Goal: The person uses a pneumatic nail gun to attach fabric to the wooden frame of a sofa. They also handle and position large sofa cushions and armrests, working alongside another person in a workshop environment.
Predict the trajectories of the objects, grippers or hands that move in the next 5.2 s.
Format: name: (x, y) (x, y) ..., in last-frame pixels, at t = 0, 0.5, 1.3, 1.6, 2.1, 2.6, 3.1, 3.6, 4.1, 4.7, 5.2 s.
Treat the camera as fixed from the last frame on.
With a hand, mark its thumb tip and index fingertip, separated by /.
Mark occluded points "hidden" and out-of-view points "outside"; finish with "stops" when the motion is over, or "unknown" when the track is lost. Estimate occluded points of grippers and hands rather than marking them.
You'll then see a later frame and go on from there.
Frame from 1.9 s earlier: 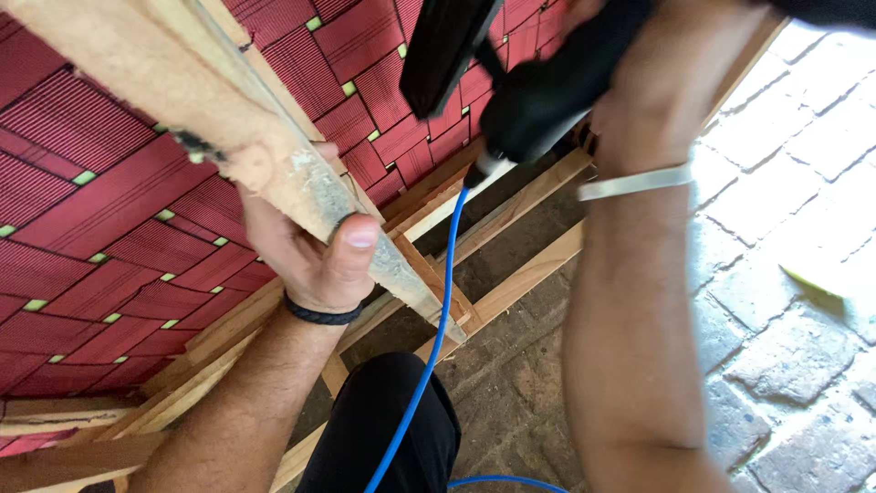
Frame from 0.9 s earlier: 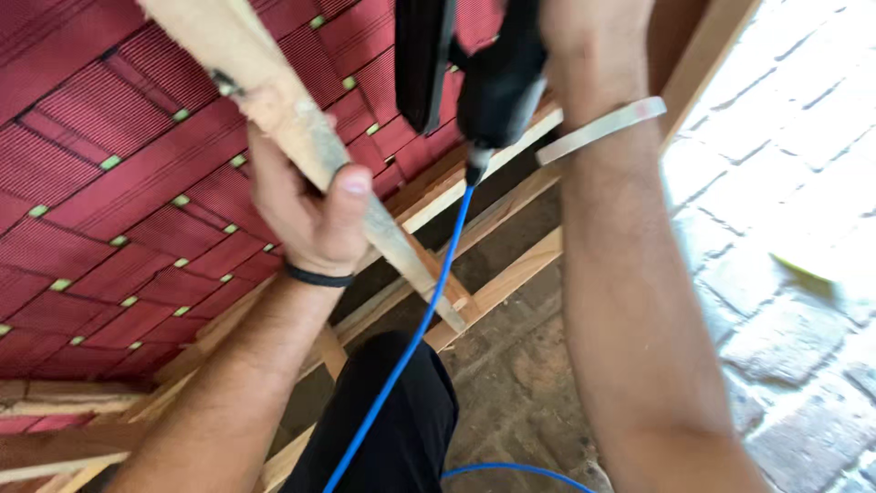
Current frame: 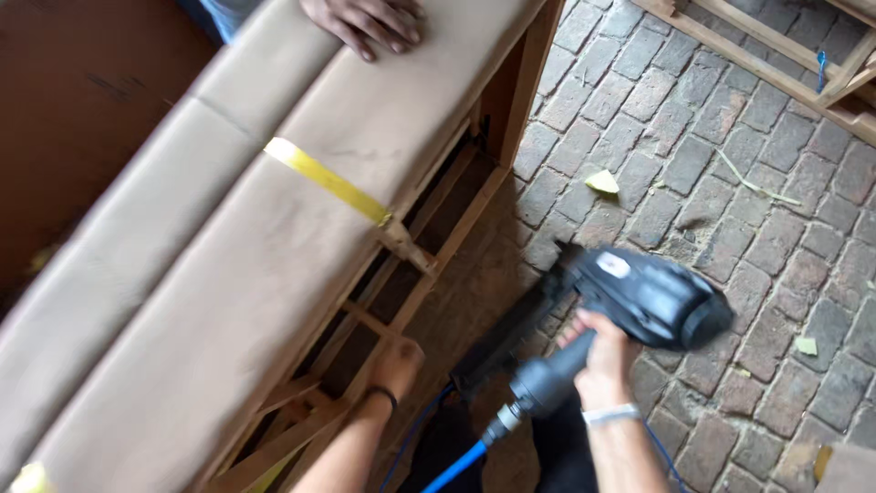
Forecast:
black pneumatic nail gun: (595, 315) outside outside outside outside outside outside outside outside outside hidden
blue air hose: (454, 468) outside outside outside outside outside outside outside outside outside outside
left hand: (416, 343)/(411, 344) outside outside outside outside outside outside outside unknown
right hand: (584, 313)/(584, 314) outside outside outside outside outside outside outside outside outside unknown

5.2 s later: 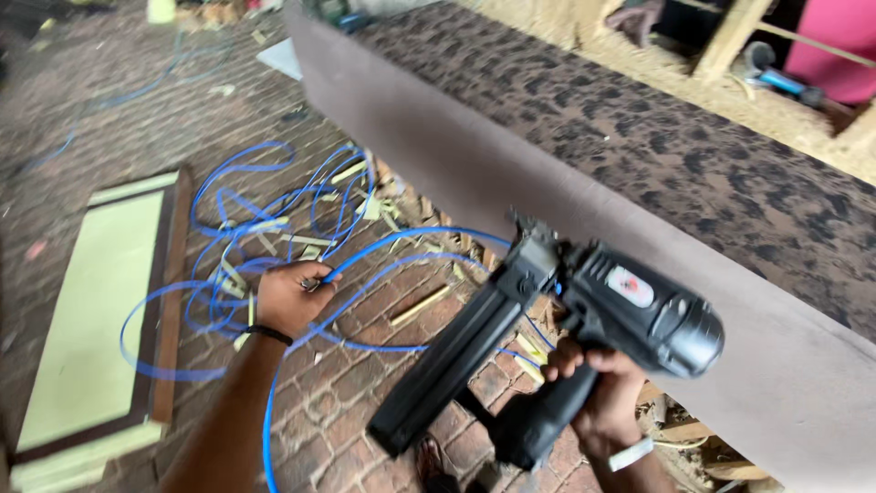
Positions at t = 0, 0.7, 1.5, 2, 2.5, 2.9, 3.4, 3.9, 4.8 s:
black pneumatic nail gun: (561, 329) (702, 206) (670, 217) stops
blue air hose: (271, 397) (428, 253) (529, 434) stops
small handful of staple pieces: (309, 283) hidden hidden outside outside outside hidden hidden hidden
left hand: (336, 281)/(334, 271) (488, 92)/(488, 88) (595, 121)/(589, 129) outside outside outside outside outside outside
right hand: (600, 352)/(576, 337) (735, 194)/(723, 195) (749, 315)/(710, 299) outside outside outside outside outside outside

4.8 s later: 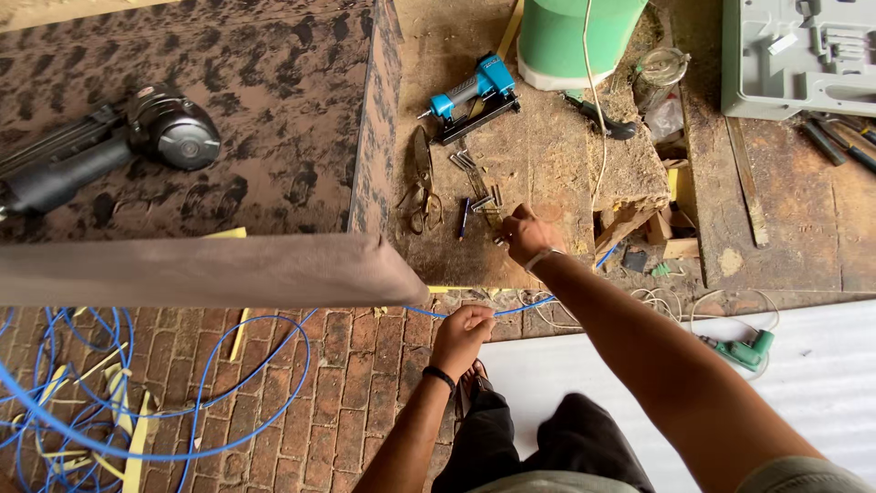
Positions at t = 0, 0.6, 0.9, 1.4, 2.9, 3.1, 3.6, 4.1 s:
bunch of loose metal staple strips: (478, 192) (478, 192) (479, 208) (461, 225) hidden hidden (475, 226) (466, 237)
left hand: (492, 321)/(492, 315) (479, 227)/(482, 206) (478, 222)/(476, 220) (452, 211)/(463, 216) (510, 275)/(515, 280) (505, 250)/(511, 253) (464, 217)/(476, 223) (457, 227)/(470, 232)
right hand: (509, 237)/(498, 232) (507, 220)/(507, 204) (489, 210)/(486, 206) (489, 208)/(486, 204) (538, 226)/(543, 229) (530, 223)/(537, 222) (462, 173)/(476, 151) (475, 181)/(483, 182)

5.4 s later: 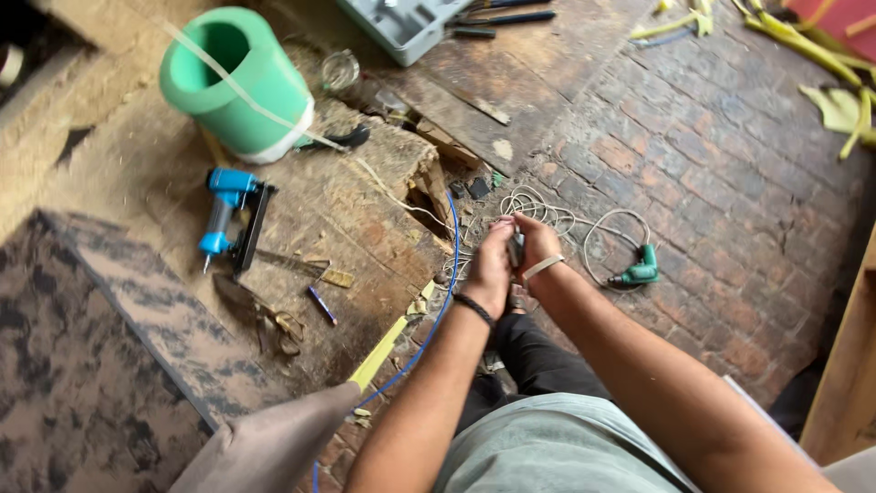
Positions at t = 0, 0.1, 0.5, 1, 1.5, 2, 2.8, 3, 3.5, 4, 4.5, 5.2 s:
bunch of loose metal staple strips: (516, 246) (547, 236) (599, 260) (531, 194) hidden hidden hidden hidden hidden hidden hidden hidden
wide silver staple strip: outside outside outside outside outside outside outside outside outside (367, 3) (310, 193) (287, 274)
left hand: (506, 225)/(516, 218) (560, 239)/(555, 227) (596, 261)/(592, 248) (532, 290)/(524, 286) (530, 312)/(528, 313) (528, 284)/(535, 284) (369, 269)/(379, 258) (376, 255)/(386, 247) (361, 222)/(368, 218) (330, 243)/(335, 240) (307, 271)/(315, 269) (328, 485)/(328, 469)
right hand: (517, 209)/(500, 214) (554, 221)/(541, 227) (599, 241)/(589, 242) (548, 165)/(534, 175) (559, 270)/(550, 278) (534, 265)/(525, 269) (435, 223)/(430, 229) (443, 205)/(438, 211) (413, 77)/(410, 77) (366, 24)/(361, 5) (336, 211)/(318, 207) (337, 321)/(321, 326)

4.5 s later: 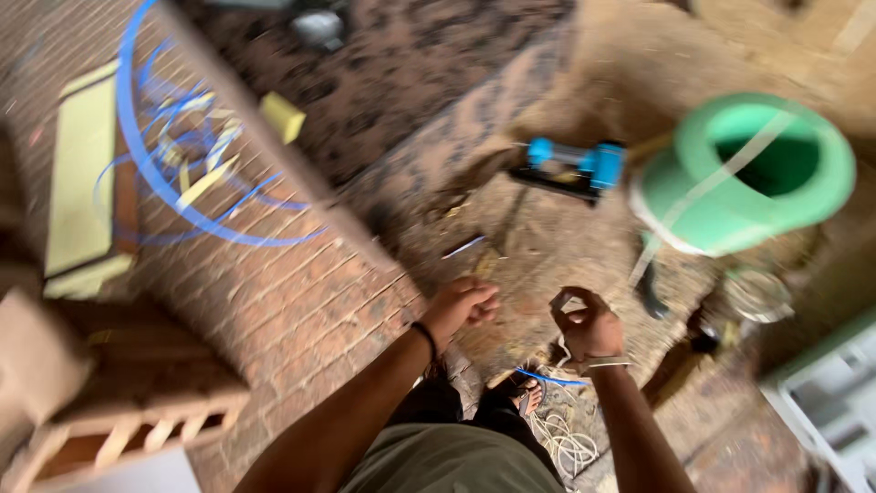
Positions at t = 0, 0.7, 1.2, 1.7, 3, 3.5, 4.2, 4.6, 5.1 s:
wide silver staple strip: (572, 304) (474, 283) (474, 283) hidden hidden hidden hidden hidden hidden
left hand: (488, 289)/(492, 293) (315, 284)/(328, 282) (252, 317)/(264, 307) (204, 320)/(213, 309) (115, 425)/(125, 414) (111, 443)/(115, 429) outside outside outside
right hand: (561, 315)/(572, 294) (447, 300)/(444, 284) (322, 293)/(319, 281) (281, 272)/(279, 262) (218, 340)/(223, 334) (243, 360)/(248, 352) (224, 453)/(229, 447) outside/(185, 492) outside

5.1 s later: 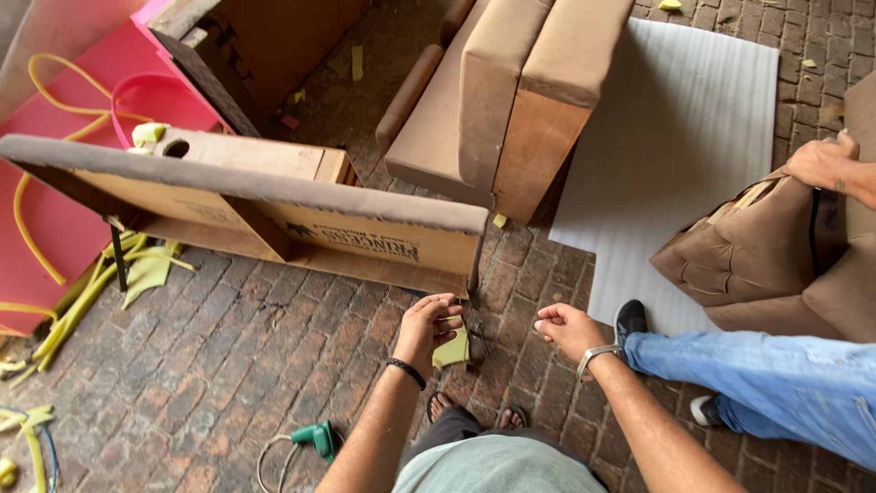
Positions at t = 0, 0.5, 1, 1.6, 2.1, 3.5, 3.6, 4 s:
left hand: (443, 303)/(450, 298) (428, 215)/(434, 212) (459, 124)/(464, 124) (476, 73)/(475, 74) (485, 86)/(490, 86) (414, 43)/(418, 53) stops
right hand: (538, 324)/(540, 316) (530, 161)/(536, 148) (498, 97)/(499, 63) (506, 96)/(506, 61) (488, 89)/(533, 69) (495, 89)/(544, 67) (494, 86)/(544, 73) (479, 73)/(537, 65)

